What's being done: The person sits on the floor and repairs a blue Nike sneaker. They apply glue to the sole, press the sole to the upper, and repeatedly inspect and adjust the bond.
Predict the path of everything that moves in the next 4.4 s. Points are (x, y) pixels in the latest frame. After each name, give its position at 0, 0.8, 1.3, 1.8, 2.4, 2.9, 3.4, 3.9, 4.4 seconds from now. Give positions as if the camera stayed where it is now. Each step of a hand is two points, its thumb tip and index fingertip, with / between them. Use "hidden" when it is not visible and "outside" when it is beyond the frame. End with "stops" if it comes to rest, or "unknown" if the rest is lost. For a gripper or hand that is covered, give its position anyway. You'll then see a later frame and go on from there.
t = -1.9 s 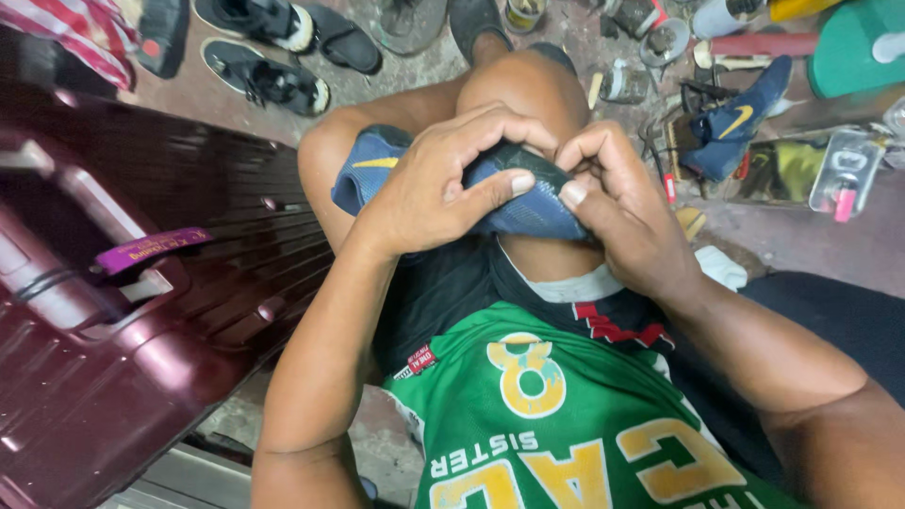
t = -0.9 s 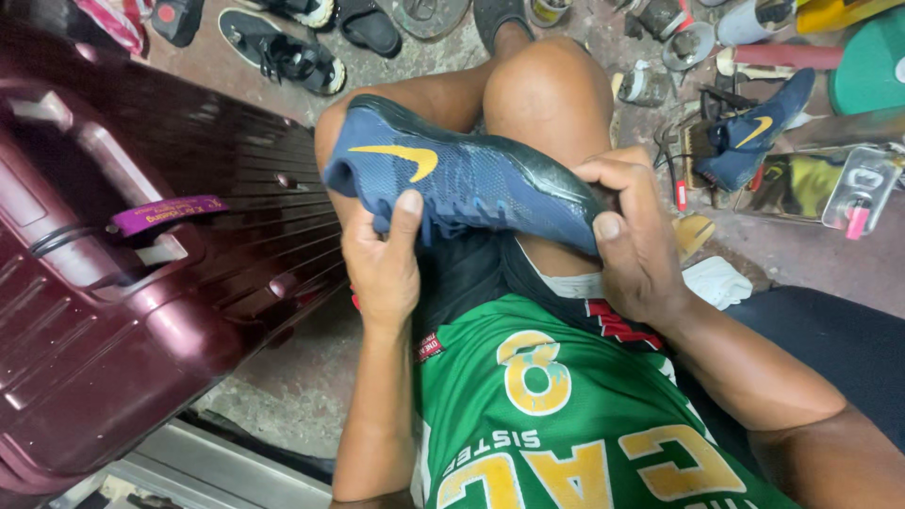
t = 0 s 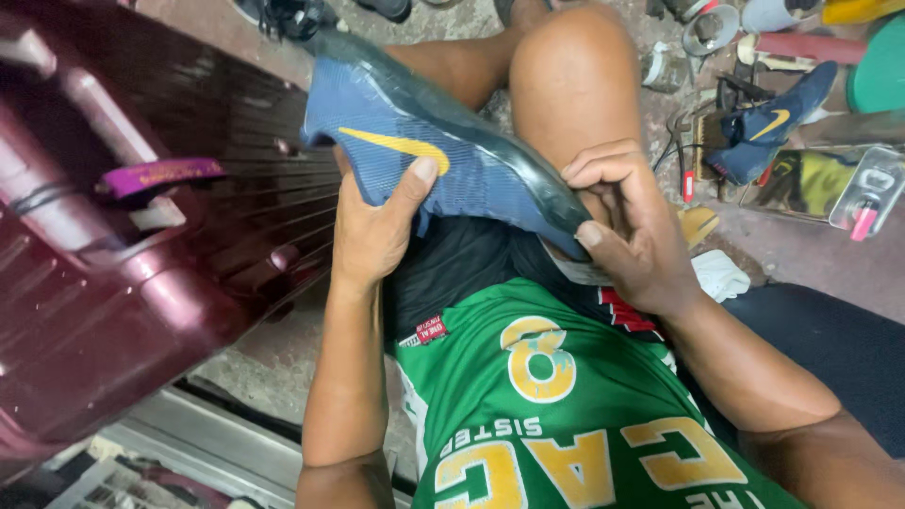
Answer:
blue Nike sneaker with yellow swoosh: (441, 153) (455, 164) (440, 183) (436, 181) (452, 179) (458, 181) (453, 190) (454, 186) (469, 190)
left hand: (427, 166)/(425, 145) (479, 205)/(458, 188) (453, 213)/(460, 187) (445, 213)/(450, 208) (463, 218)/(465, 206) (468, 225)/(467, 201) (459, 205)/(462, 206) (465, 202)/(468, 209) (478, 206)/(472, 211)
right hand: (579, 226)/(578, 174) (539, 204)/(530, 184) (518, 246)/(511, 198) (519, 230)/(505, 172) (505, 233)/(509, 162) (514, 230)/(504, 164) (503, 250)/(507, 171) (497, 226)/(507, 140) (498, 207)/(515, 111)

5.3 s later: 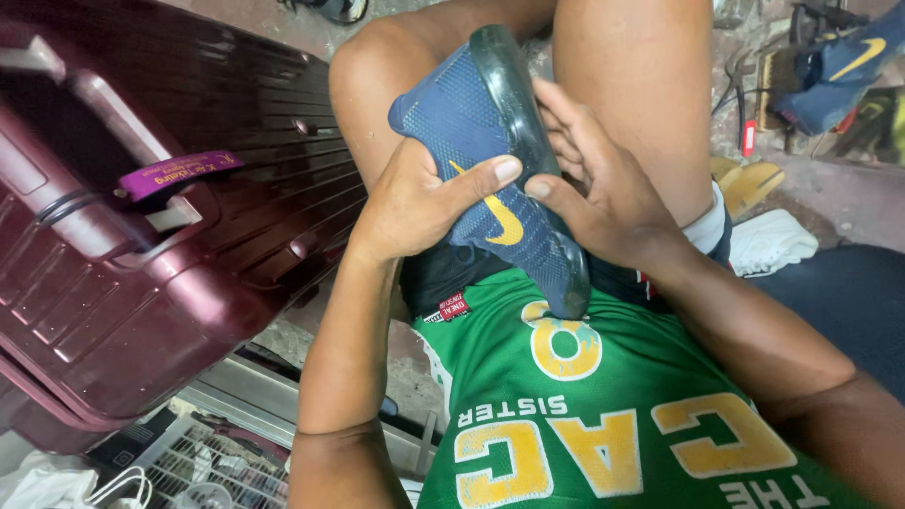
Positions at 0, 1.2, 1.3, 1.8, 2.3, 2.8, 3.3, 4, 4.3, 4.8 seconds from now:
blue Nike sneaker with yellow swoosh: (495, 164) (514, 161) (521, 161) (529, 172) (541, 174) (546, 174) (536, 176) (502, 135) (489, 141) (504, 151)
left hand: (512, 171)/(515, 141) (491, 131)/(533, 117) (500, 133)/(537, 110) (517, 144)/(548, 144) (534, 154)/(561, 136) (549, 172)/(570, 143) (520, 131)/(550, 102) (507, 54)/(537, 77) (520, 76)/(523, 109) (517, 106)/(535, 126)
right hand: (527, 189)/(539, 84) (543, 170)/(576, 42) (532, 172)/(573, 49) (540, 150)/(561, 26) (564, 137)/(580, 22) (583, 116)/(573, 27) (555, 83)/(553, 4) (556, 133)/(538, 33) (532, 147)/(524, 56) (544, 143)/(538, 51)

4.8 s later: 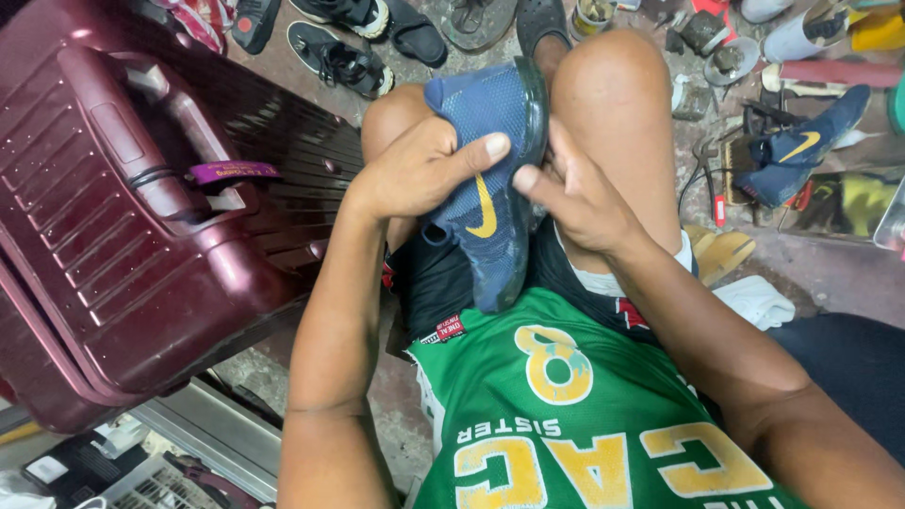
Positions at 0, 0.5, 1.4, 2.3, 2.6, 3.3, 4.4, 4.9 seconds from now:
blue Nike sneaker with yellow swoosh: (488, 184) (521, 146) (540, 135) (499, 166) (492, 172) (454, 200) (473, 178) (473, 177)
left hand: (498, 145)/(512, 165) (546, 190)/(546, 131) (589, 207)/(584, 153) (525, 241)/(526, 215) (519, 235)/(512, 211) (482, 278)/(485, 263) (491, 258)/(497, 237) (495, 269)/(495, 249)
right hand: (520, 175)/(512, 111) (577, 167)/(565, 63) (656, 127)/(573, 74) (580, 213)/(541, 138) (574, 219)/(530, 149) (503, 232)/(472, 181) (520, 246)/(503, 157) (521, 260)/(507, 159)

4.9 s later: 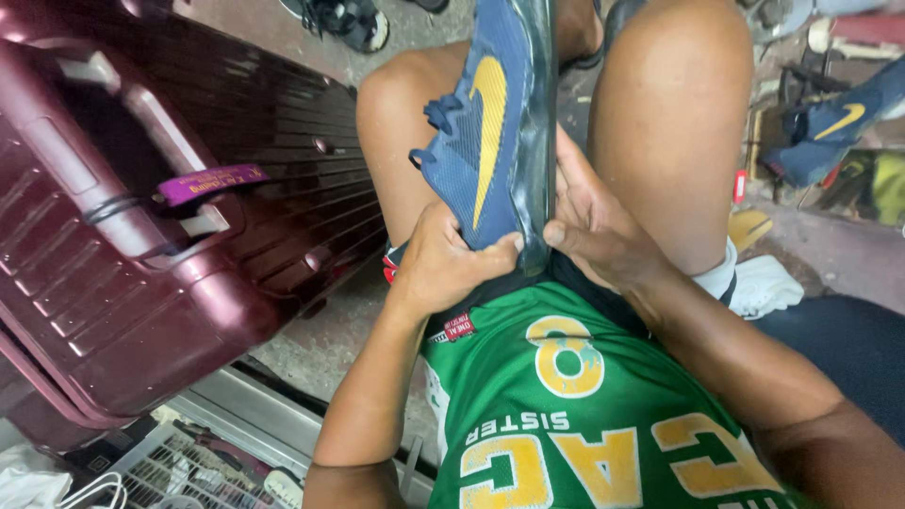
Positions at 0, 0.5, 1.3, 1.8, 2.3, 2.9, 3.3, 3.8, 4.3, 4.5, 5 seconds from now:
blue Nike sneaker with yellow swoosh: (495, 133) (486, 130) (473, 134) (491, 128) (489, 137) (488, 134) (500, 140) (512, 126) (503, 122) (506, 114) (570, 106)
left hand: (514, 241)/(516, 219) (516, 241)/(520, 218) (522, 222)/(515, 199) (552, 211)/(524, 196) (550, 208)/(527, 181) (535, 210)/(527, 210) (526, 198)/(541, 175) (533, 179)/(553, 176) (512, 166)/(537, 151) (508, 146)/(536, 142) (528, 130)/(570, 95)
right hand: (548, 235)/(536, 113) (548, 230)/(520, 123) (552, 228)/(577, 128) (569, 222)/(579, 198) (557, 234)/(580, 224) (557, 229)/(578, 222) (588, 217)/(590, 215) (573, 211)/(592, 209) (555, 200)/(589, 196) (571, 183)/(587, 179) (649, 145)/(654, 109)

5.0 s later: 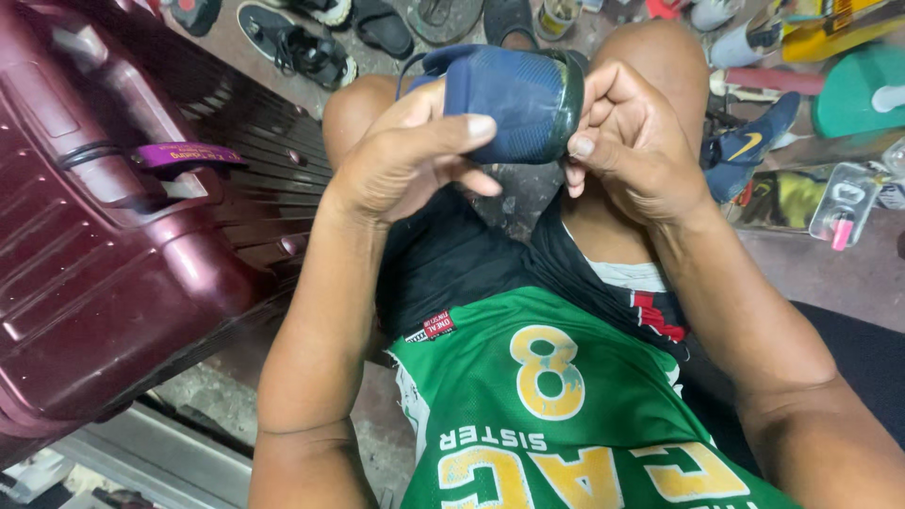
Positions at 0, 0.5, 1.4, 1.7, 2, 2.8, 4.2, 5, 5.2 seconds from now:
blue Nike sneaker with yellow swoosh: (509, 105) (511, 86) (517, 151) (513, 149) (510, 145) (533, 179) (566, 227) stops
left hand: (474, 120)/(509, 94) (511, 9)/(522, 46) (530, 98)/(538, 102) (525, 87)/(536, 90) (541, 67)/(523, 79) (534, 107)/(506, 106) (569, 171)/(542, 106) (563, 167)/(544, 121) (573, 166)/(554, 128)
right hand: (578, 138)/(580, 110) (540, 107)/(584, 94) (530, 161)/(547, 101) (520, 158)/(539, 93) (522, 165)/(501, 143) (578, 131)/(493, 146) (599, 185)/(587, 141) (601, 95)/(543, 121) (612, 100)/(548, 126)

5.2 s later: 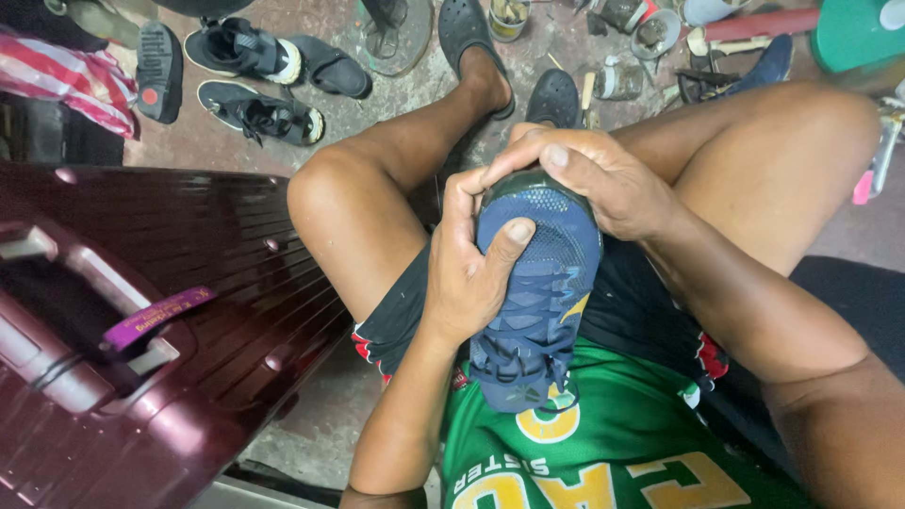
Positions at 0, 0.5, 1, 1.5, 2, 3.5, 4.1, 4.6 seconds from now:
blue Nike sneaker with yellow swoosh: (534, 288) (526, 295) (517, 322) (513, 334) (506, 337) (479, 273) (461, 271) (503, 256)
left hand: (529, 221)/(504, 175) (534, 224)/(512, 174) (536, 275)/(508, 225) (529, 279)/(502, 263) (523, 277)/(491, 262) (479, 192)/(493, 177) (435, 157)/(485, 164) (472, 148)/(480, 141)
right hand: (550, 153)/(495, 179) (576, 188)/(500, 182) (569, 250)/(503, 229) (561, 270)/(498, 258) (543, 278)/(487, 263) (536, 188)/(497, 170) (556, 193)/(526, 174) (531, 266)/(512, 217)

